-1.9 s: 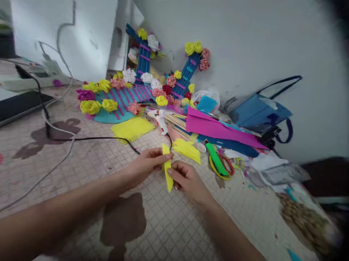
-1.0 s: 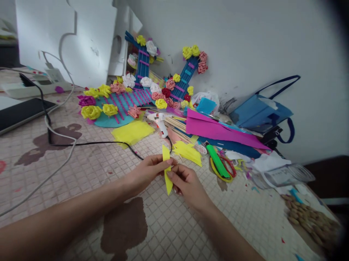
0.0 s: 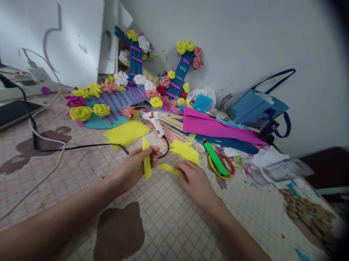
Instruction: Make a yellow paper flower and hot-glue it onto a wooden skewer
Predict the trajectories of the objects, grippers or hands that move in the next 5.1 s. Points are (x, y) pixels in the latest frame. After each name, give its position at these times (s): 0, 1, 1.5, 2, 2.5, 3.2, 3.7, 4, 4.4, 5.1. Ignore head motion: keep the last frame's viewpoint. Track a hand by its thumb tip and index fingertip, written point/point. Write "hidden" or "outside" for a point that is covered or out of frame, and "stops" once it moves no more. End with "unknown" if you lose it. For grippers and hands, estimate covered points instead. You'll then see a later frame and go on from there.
bunch of yellow paper strips: (147, 159) (152, 166) (152, 162) (149, 162) (148, 162) (149, 163) (150, 164) (150, 165) (151, 164) (159, 177)
left hand: (156, 149)/(157, 150) (170, 162)/(160, 170) (170, 162)/(167, 163) (169, 161)/(162, 166) (168, 162)/(161, 167) (170, 165)/(161, 172) (170, 165)/(165, 172) (171, 167)/(164, 173) (170, 164)/(163, 171) (170, 164)/(179, 170)
right hand: (182, 173)/(175, 172) (191, 150)/(191, 151) (176, 164)/(179, 167) (172, 166)/(174, 170) (177, 163)/(178, 168) (175, 165)/(177, 169) (170, 169)/(173, 170) (170, 170)/(172, 171) (168, 171)/(171, 177) (158, 174)/(164, 182)

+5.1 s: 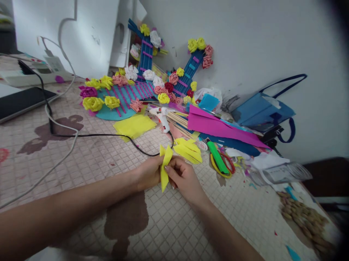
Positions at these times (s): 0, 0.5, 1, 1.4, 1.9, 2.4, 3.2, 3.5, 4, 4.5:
bunch of yellow paper strips: (165, 168) (164, 168) (161, 162) (154, 156) stops
left hand: (175, 157)/(184, 164) (177, 158)/(182, 160) (169, 150)/(177, 149) (163, 146)/(167, 149) (178, 158)/(170, 160) (176, 158)/(168, 161) (176, 157)/(169, 161) stops
right hand: (165, 166)/(169, 173) (166, 171)/(168, 174) (165, 171)/(165, 174) (189, 157)/(190, 154) (178, 159)/(177, 163) (192, 155)/(192, 154) (183, 157)/(183, 154) (179, 160)/(181, 163) (177, 161)/(180, 163) (175, 164)/(176, 167)

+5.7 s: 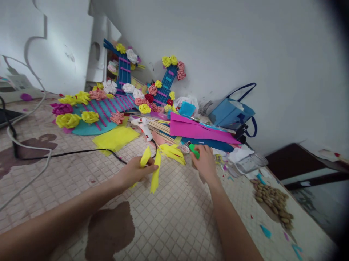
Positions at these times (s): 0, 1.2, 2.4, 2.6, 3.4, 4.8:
bunch of yellow paper strips: (143, 162) (151, 148) (137, 155) (137, 157) (146, 169) (140, 161)
green utility knife: (196, 153) (176, 154) (174, 160) stops
left hand: (161, 168)/(155, 171) (169, 150)/(161, 151) (154, 152)/(152, 156) (151, 147)/(152, 153) (155, 155)/(162, 162) (148, 148)/(154, 151)
right hand: (192, 153)/(194, 152) (177, 157)/(177, 153) (165, 165)/(165, 169) (165, 161)/(166, 165) (149, 163)/(149, 169) (145, 171)/(152, 172)

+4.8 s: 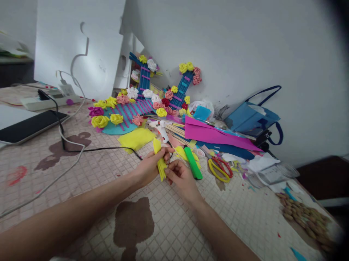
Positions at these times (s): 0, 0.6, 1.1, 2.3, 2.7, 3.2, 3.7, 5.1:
bunch of yellow paper strips: (160, 159) (166, 173) (171, 176) (165, 175) (168, 176) (172, 177) (172, 177) (167, 175)
left hand: (168, 148)/(174, 151) (180, 179)/(171, 181) (167, 177)/(169, 178) (159, 176)/(161, 177) (166, 179)/(169, 174) (166, 177)/(170, 176) (166, 177)/(171, 176) (166, 176)/(167, 176)
right hand: (165, 169)/(170, 171) (172, 169)/(174, 167) (177, 176)/(179, 173) (178, 178)/(176, 179) (178, 178)/(176, 179) (190, 163)/(178, 163) (190, 163)/(177, 164) (173, 177)/(172, 180)

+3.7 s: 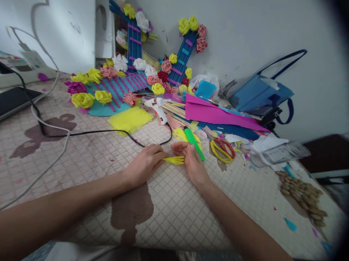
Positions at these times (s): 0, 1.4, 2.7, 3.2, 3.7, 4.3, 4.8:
bunch of yellow paper strips: (171, 160) (165, 159) (167, 143) (159, 130) (162, 132) (164, 138) (165, 139)
small white tape roll: (202, 134) (202, 134) (202, 134) (184, 143) (179, 144) (178, 146) (175, 147)
left hand: (164, 160)/(170, 160) (164, 160)/(165, 160) (168, 147)/(161, 150) (162, 134)/(160, 138) (163, 136)/(168, 136) (165, 143)/(167, 144) (165, 144)/(169, 145)
right hand: (191, 146)/(176, 147) (172, 161)/(171, 164) (203, 137)/(202, 136) (192, 145)/(184, 142) (183, 155)/(178, 150) (183, 155)/(175, 149) (189, 150)/(184, 142)

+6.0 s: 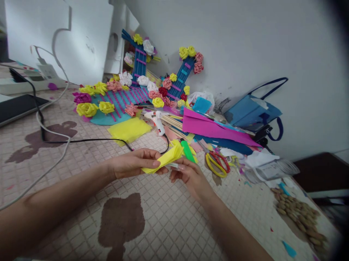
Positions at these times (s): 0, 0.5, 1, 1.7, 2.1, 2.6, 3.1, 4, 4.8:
bunch of yellow paper strips: (163, 159) (163, 157) (162, 155) (161, 152) (163, 156) (162, 154) (162, 153) stops
small white tape roll: (174, 167) (170, 165) (171, 163) (169, 163) (171, 165) (170, 164) stops

